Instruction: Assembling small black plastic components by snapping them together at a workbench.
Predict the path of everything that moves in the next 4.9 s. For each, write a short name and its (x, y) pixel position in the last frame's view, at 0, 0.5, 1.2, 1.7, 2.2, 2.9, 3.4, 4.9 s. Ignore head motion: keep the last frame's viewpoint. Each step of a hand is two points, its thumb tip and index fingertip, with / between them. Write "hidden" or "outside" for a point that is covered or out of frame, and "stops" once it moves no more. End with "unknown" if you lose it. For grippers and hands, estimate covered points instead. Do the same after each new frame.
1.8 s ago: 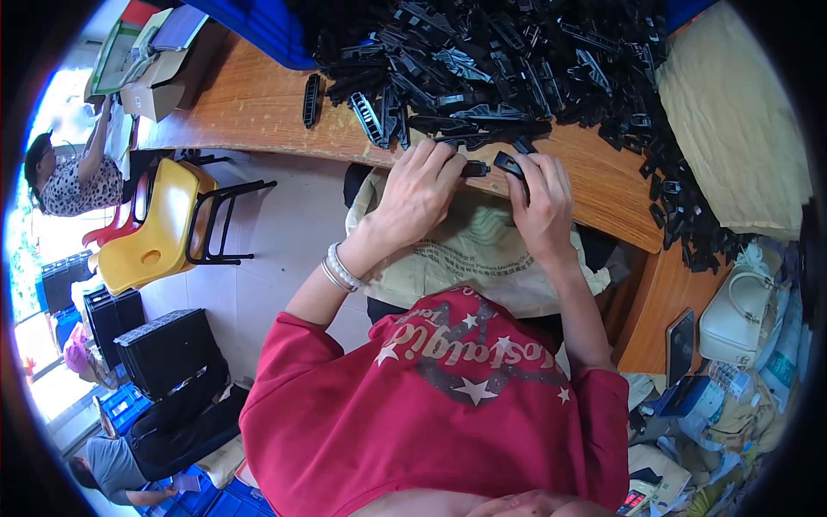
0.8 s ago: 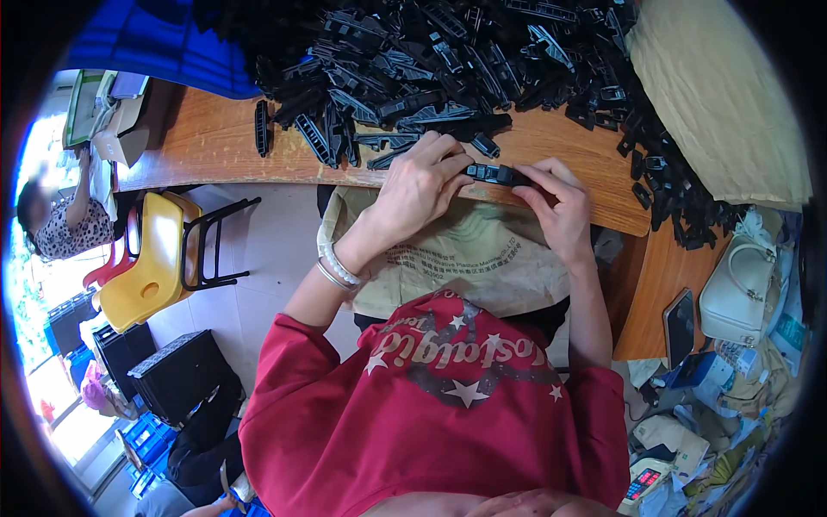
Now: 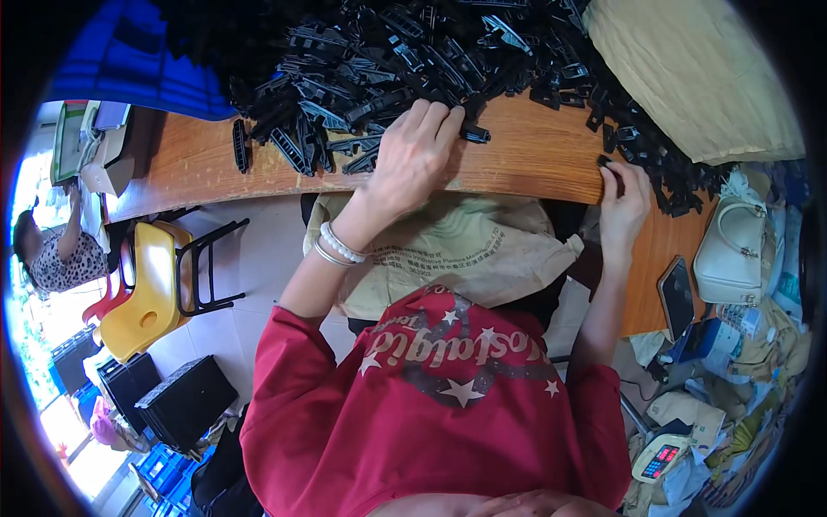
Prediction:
long black plastic latch base: (460, 119) (470, 165) (465, 163) (463, 211) hidden hidden hidden hidden
small black plastic clip: (607, 165) (531, 151) (496, 164) (480, 223) hidden hidden hidden hidden
long black plastic latch base: (473, 133) (473, 133) (473, 133) (473, 133) (468, 153) (471, 158) (475, 151) hidden
small black plastic clip: hidden hidden hidden hidden (545, 142) (492, 160) (500, 162) hidden
left hand: (448, 140)/(464, 109) (452, 173)/(454, 153) (451, 172)/(456, 156) (468, 171)/(457, 129) (461, 161)/(460, 130) (455, 162)/(462, 138) (456, 160)/(466, 138) (571, 211)/(608, 184)
right hand: (609, 169)/(613, 165) (530, 160)/(534, 140) (497, 174)/(495, 153) (572, 144)/(570, 145) (553, 145)/(546, 129) (491, 172)/(498, 153) (494, 176)/(503, 157) (624, 118)/(633, 121)

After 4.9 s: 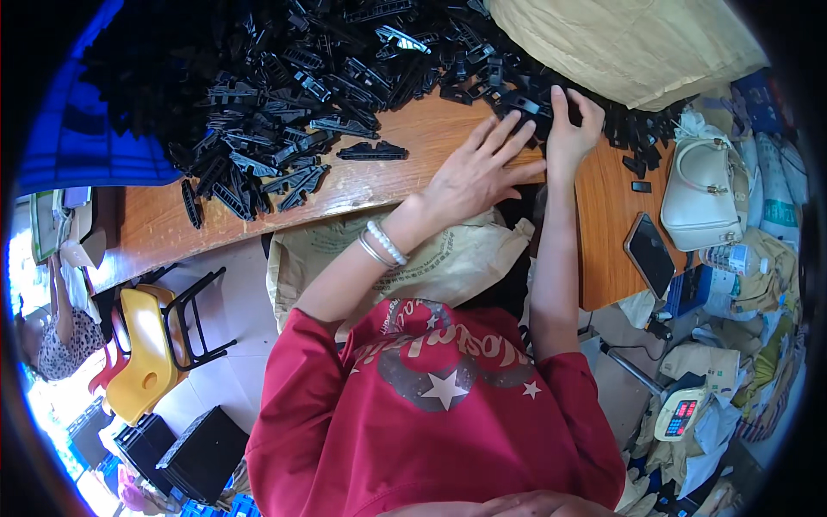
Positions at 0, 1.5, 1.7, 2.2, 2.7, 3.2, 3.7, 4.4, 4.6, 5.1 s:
long black plastic latch base: (372, 151) (402, 158) (418, 173) (414, 174) hidden hidden hidden hidden hidden hidden
small black plastic clip: hidden (452, 154) (452, 154) (426, 172) (399, 238) hidden hidden hidden hidden hidden
long black plastic latch base: hidden (300, 190) (300, 190) (300, 190) (314, 183) (352, 182) (388, 167) (390, 259) hidden hidden
small black plastic clip: hidden hidden hidden (442, 143) (426, 151) (423, 161) (422, 155) (377, 253) hidden hidden
long black plastic latch base: hidden hidden hidden (288, 180) (288, 180) (288, 180) (288, 180) (299, 178) (326, 179) (346, 175)
small black plastic clip: hidden (425, 129) (425, 129) (425, 129) (425, 129) (425, 129) (425, 129) (418, 130) (413, 135) (409, 137)
left hand: (517, 196)/(547, 160) (380, 163)/(380, 138) (392, 181)/(389, 160) (394, 183)/(395, 164) (326, 202)/(311, 188) (359, 194)/(355, 178) (380, 182)/(370, 167) (308, 187)/(296, 171) (329, 197)/(323, 173) (369, 180)/(340, 150)
right hand: (553, 89)/(563, 90) (451, 165)/(450, 143) (451, 168)/(456, 144) (430, 186)/(430, 163) (433, 164)/(433, 144) (426, 170)/(425, 145) (433, 168)/(430, 147) (439, 145)/(419, 124) (434, 149)/(415, 130) (424, 149)/(408, 129)

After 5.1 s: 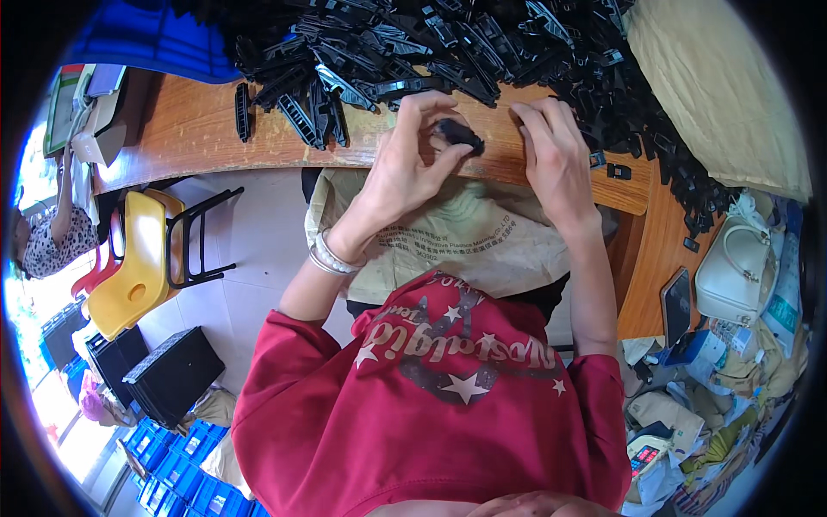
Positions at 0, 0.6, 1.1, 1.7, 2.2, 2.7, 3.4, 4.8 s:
long black plastic latch base: (459, 136) (470, 148) (467, 150) (453, 173) hidden hidden hidden hidden
small black plastic clip: (521, 119) (517, 141) (497, 154) (487, 186) hidden hidden hidden hidden
long black plastic latch base: hidden hidden hidden hidden (472, 133) (496, 167) (496, 161) hidden
small black plastic clip: (619, 171) (619, 171) (619, 171) (619, 171) (620, 177) (582, 170) (514, 181) hidden
long black plastic latch base: hidden hidden hidden hidden (454, 90) (454, 90) (454, 90) (474, 149)
small black plastic clip: (596, 160) (596, 160) (596, 160) (596, 160) (596, 160) (596, 160) (596, 160) (527, 143)
left hand: (468, 147)/(448, 105) (449, 156)/(453, 136) (451, 157)/(455, 140) (459, 178)/(465, 149) (451, 143)/(449, 134) (478, 153)/(493, 134) (481, 161)/(490, 141) (453, 157)/(455, 139)
right hand: (525, 135)/(518, 110) (510, 148)/(521, 127) (503, 167)/(506, 144) (495, 186)/(496, 168) (614, 180)/(625, 165) (583, 181)/(579, 154) (502, 195)/(524, 177) (522, 157)/(534, 134)

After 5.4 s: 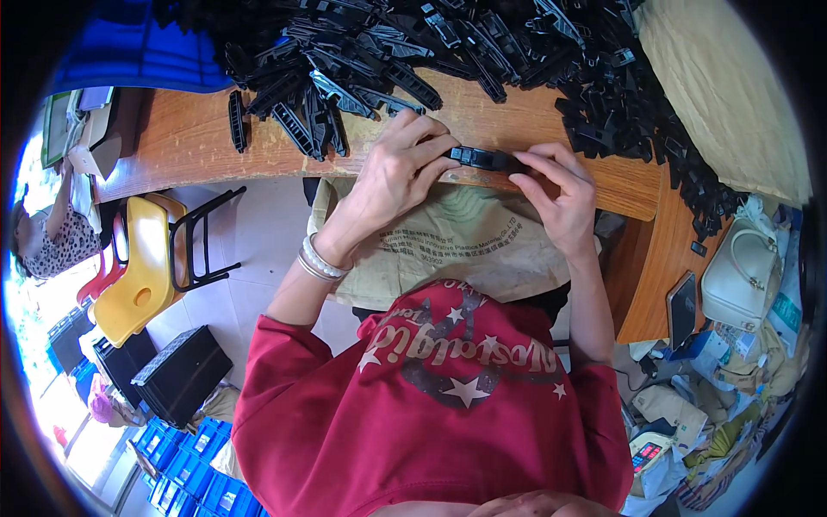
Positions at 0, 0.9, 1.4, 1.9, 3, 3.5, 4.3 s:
long black plastic latch base: (470, 156) (464, 196) hidden hidden hidden hidden hidden
small black plastic clip: (505, 162) (491, 202) hidden hidden hidden hidden hidden
long black plastic latch base: hidden hidden hidden (499, 158) (466, 222) hidden hidden
small black plastic clip: hidden hidden (576, 137) (542, 121) (479, 210) hidden hidden
long black plastic latch base: hidden hidden hidden (390, 104) (413, 109) (461, 125) (458, 139)
small black plastic clip: hidden hidden hidden hidden (560, 108) (545, 115) (478, 145)
left hand: (451, 164)/(454, 147) (431, 121)/(438, 94) (417, 87)/(432, 69) (492, 148)/(500, 142) (413, 129)/(413, 99) (447, 147)/(457, 114) (446, 152)/(452, 128)
right hand: (512, 177)/(516, 153) (546, 177)/(540, 162) (581, 124)/(583, 108) (543, 127)/(549, 122) (559, 141)/(559, 118) (547, 130)/(555, 110) (477, 157)/(478, 134)

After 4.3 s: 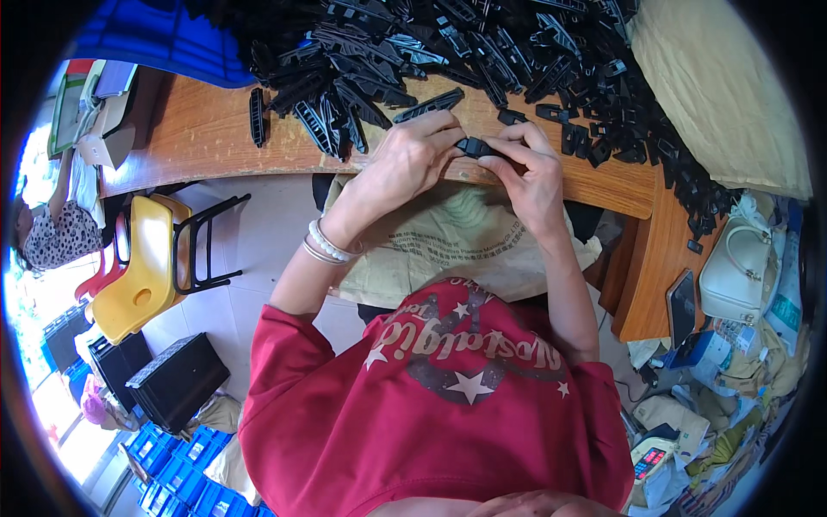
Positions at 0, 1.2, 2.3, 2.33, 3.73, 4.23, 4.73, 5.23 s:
long black plastic latch base: (429, 106) (475, 143) hidden hidden hidden hidden hidden hidden
small black plastic clip: (512, 118) (503, 151) hidden hidden hidden hidden hidden hidden
long black plastic latch base: hidden hidden hidden hidden (487, 126) (455, 149) (462, 153) (468, 251)
small black plastic clip: hidden hidden hidden hidden (561, 136) (492, 144) (493, 155) (468, 242)
left hand: (456, 155)/(462, 133) (456, 144)/(464, 128) (479, 163)/(492, 146) (475, 166)/(490, 150) (479, 170)/(501, 155) (440, 160)/(439, 141) (442, 159)/(446, 143) (494, 117)/(497, 91)
right hand: (484, 161)/(486, 139) (505, 168)/(510, 147) (539, 169)/(549, 148) (538, 169)/(549, 148) (556, 140)/(556, 126) (499, 158)/(497, 133) (496, 168)/(495, 145) (550, 126)/(556, 112)

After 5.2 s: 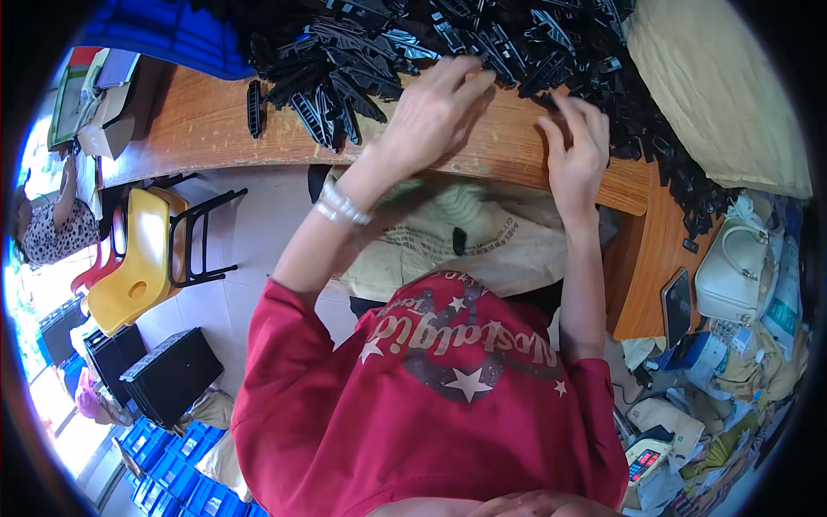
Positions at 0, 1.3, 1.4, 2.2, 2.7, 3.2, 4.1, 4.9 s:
small black plastic clip: hidden hidden hidden (547, 130) (550, 131) (519, 130) hidden hidden
long black plastic latch base: hidden hidden hidden (503, 57) (503, 57) (503, 57) (500, 118) (486, 144)
small black plastic clip: hidden hidden hidden hidden hidden hidden (563, 132) (512, 154)
left hand: (486, 112)/(489, 86) (465, 142)/(472, 125) (467, 144)/(474, 127) (502, 121)/(511, 106) (486, 117)/(483, 97) (476, 125)/(485, 107) (496, 124)/(504, 105) (476, 154)/(479, 136)
right hand: (542, 121)/(548, 107) (501, 158)/(504, 135) (497, 156)/(498, 133) (541, 142)/(549, 126) (542, 139)/(539, 122) (520, 143)/(527, 124) (565, 148)/(573, 137) (564, 139)/(576, 124)

